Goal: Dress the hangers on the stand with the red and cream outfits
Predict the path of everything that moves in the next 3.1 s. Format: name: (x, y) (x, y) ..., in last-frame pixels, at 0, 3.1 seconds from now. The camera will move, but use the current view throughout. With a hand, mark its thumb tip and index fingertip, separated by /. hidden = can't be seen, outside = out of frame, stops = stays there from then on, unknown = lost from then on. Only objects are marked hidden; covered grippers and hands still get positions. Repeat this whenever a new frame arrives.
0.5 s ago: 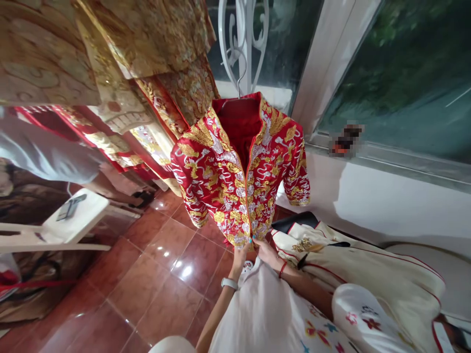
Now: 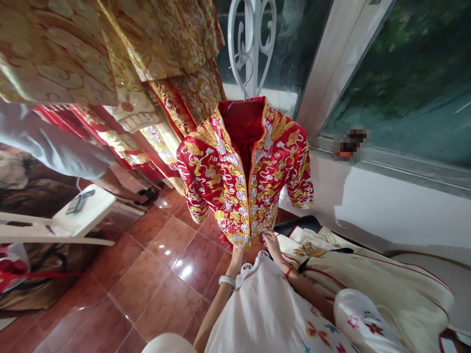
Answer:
red embroidered jacket: (245, 176) (244, 167)

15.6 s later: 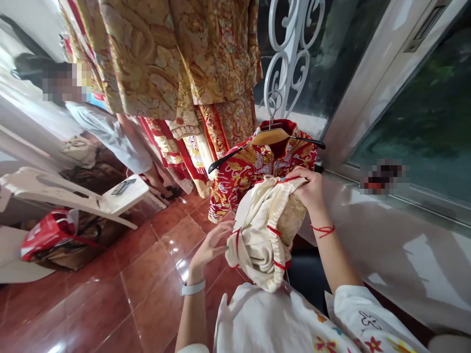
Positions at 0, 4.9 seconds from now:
cream skirt with red trim: (263, 230) (259, 190)
left hand: (234, 240)/(235, 221) (202, 152)/(214, 144)
right hand: (284, 183)/(284, 183) (314, 147)/(313, 136)

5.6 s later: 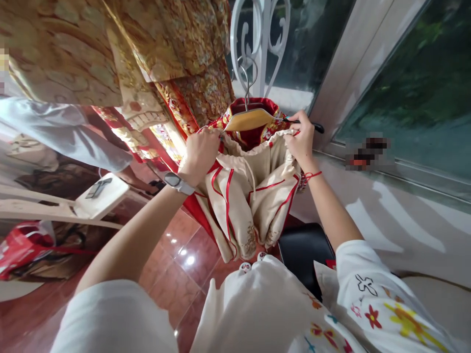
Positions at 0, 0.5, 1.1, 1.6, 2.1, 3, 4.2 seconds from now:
cream skirt with red trim: (249, 194) (250, 191) (256, 184) (254, 185) (256, 178) (252, 184) (249, 179)
left hand: (216, 140)/(215, 139) (217, 142)/(218, 138) (213, 140)/(214, 138) (208, 143)/(213, 139) (219, 146)/(216, 144) (217, 140)/(213, 125) (241, 194)/(237, 194)
right hand: (285, 136)/(283, 120) (297, 178)/(298, 154) (322, 143)/(321, 141) (338, 135)/(337, 135) unknown

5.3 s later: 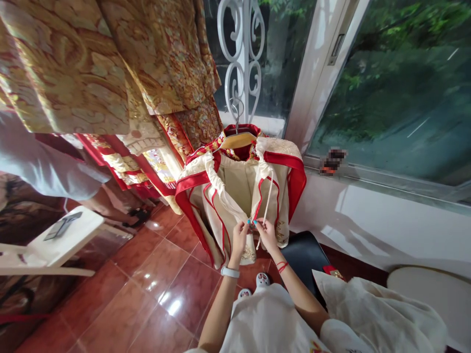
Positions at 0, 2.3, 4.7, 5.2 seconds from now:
left hand: (251, 221)/(250, 228) (224, 226)/(223, 227) (246, 194)/(240, 201) (240, 172)/(235, 182)

